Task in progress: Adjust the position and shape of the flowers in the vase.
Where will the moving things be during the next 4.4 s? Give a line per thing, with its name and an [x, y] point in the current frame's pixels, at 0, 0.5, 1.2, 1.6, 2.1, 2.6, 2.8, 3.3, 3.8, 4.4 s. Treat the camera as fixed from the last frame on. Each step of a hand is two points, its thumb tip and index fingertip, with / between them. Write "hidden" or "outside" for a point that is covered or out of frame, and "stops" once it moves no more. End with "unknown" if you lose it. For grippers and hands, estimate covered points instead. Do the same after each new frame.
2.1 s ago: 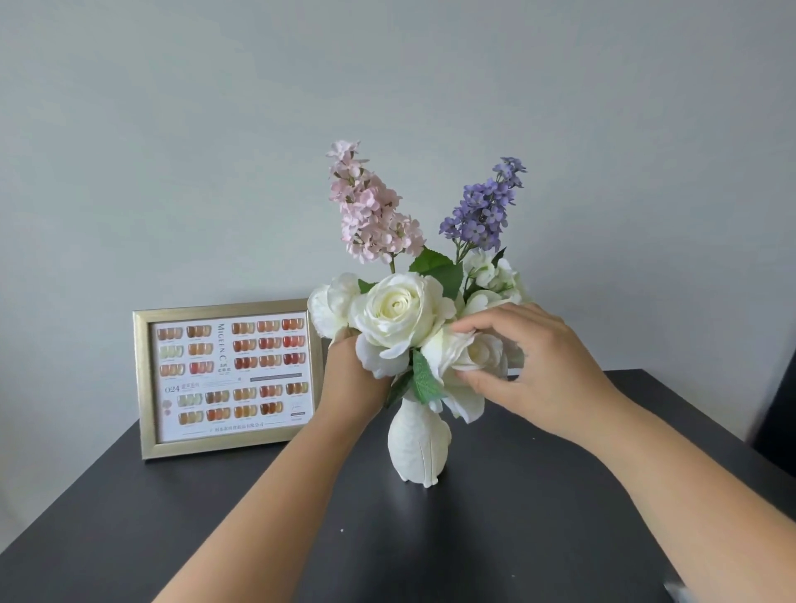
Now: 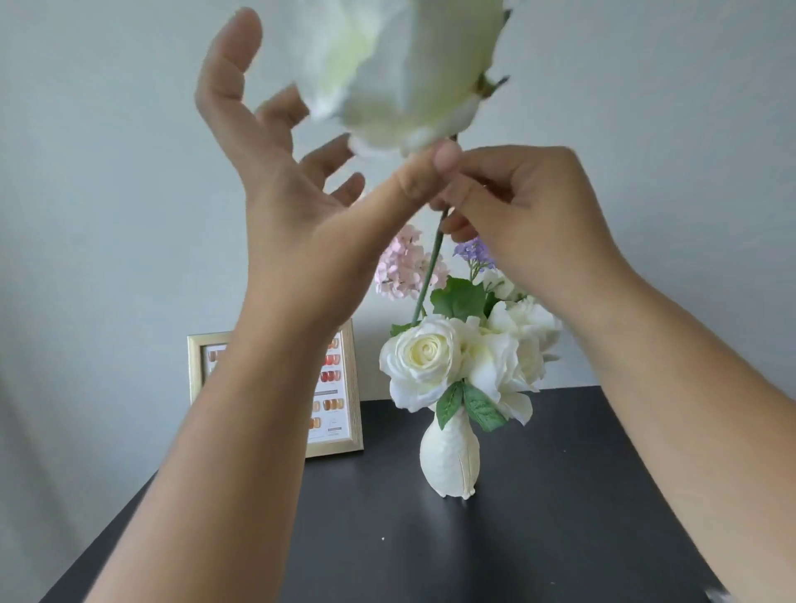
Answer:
large white rose: [398, 68] [570, 44] [646, 164] [503, 256] [514, 289] [504, 305] [475, 309] [479, 296] stops
white rose: [422, 361] [435, 353] [397, 338] [397, 343] stops
pink lilac stem: [405, 264] [405, 264] [405, 264] [405, 264] [405, 264] [405, 264] [405, 264] [392, 242] [402, 232] [404, 200]
purple lilac stem: [476, 252] [476, 252] [476, 252] [476, 252] [476, 252] [476, 252] [476, 252] [476, 252] [476, 252] [506, 223]
left hand: [452, 139]/[354, 24] [458, 399]/[452, 340] [393, 352]/[405, 323] [403, 351]/[410, 322] [476, 326]/[484, 268] [451, 317]/[445, 275] [385, 295]/[382, 294] [407, 294]/[408, 305] [419, 295]/[397, 291] [416, 269]/[406, 259]
right hand: [438, 171]/[423, 172] [494, 170]/[474, 171] [527, 230]/[508, 229] [460, 313]/[467, 314] [505, 342]/[498, 322] [489, 288]/[478, 269] [464, 294]/[458, 288] [540, 256]/[526, 252] [542, 273]/[533, 279] [494, 288]/[488, 297]

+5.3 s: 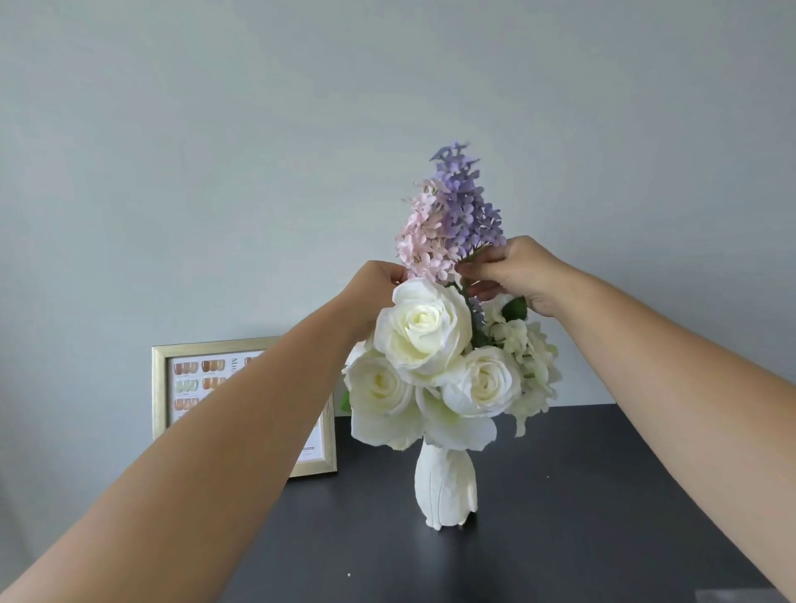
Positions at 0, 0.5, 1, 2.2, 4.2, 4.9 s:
pink lilac stem: [427, 234] [428, 238] [429, 241] [441, 244] stops
purple lilac stem: [466, 203] [476, 228] [490, 226] [564, 240] stops
white-green hydrangea stem: [525, 361] [525, 361] [525, 361] [514, 319] [501, 148] [429, 306]
right hand: [456, 274]/[458, 271] [463, 300]/[466, 292] [474, 297]/[480, 296] [495, 311]/[480, 273] [474, 138]/[487, 99] [396, 297]/[394, 259]

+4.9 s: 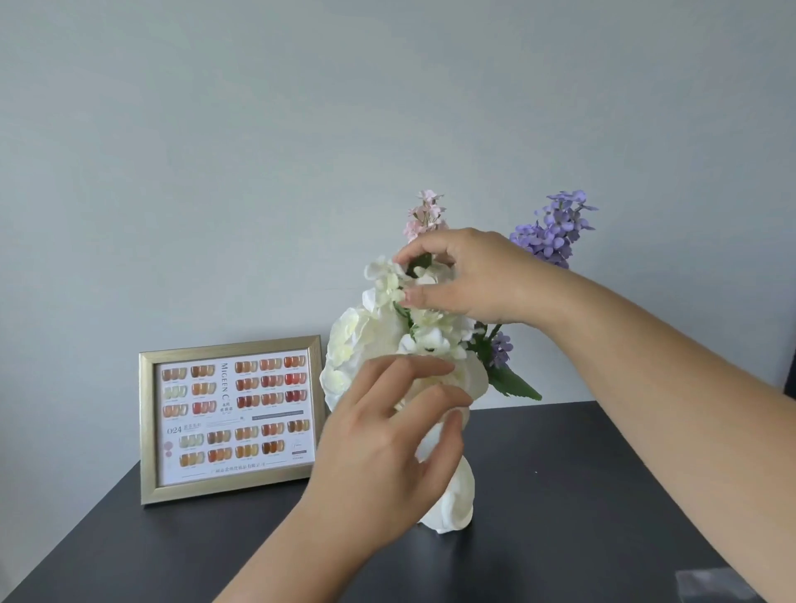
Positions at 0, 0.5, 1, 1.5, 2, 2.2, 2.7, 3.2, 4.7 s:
purple lilac stem: [551, 230] [551, 230] [474, 241] [488, 233] [524, 237] stops
white-green hydrangea stem: [423, 305] [512, 301] stops
white ceramic vase: [450, 494] [450, 494] [450, 494] [450, 494] [450, 494] [450, 494] [439, 482] [435, 473] [403, 413]
left hand: [449, 407]/[459, 402] [345, 399]/[321, 330] [431, 419]/[395, 332] [453, 414]/[436, 329] [345, 333]/[354, 308] [333, 341]/[345, 322] [421, 468]/[437, 450] [428, 494]/[410, 449] [398, 452]/[389, 407]
right hand: [390, 297]/[387, 261] [509, 335]/[505, 322] [493, 330]/[485, 337] [514, 323]/[519, 322] [539, 351]/[518, 331] [501, 451]/[496, 429] [455, 486]/[458, 456] [451, 474]/[451, 451] [420, 442]/[424, 407]

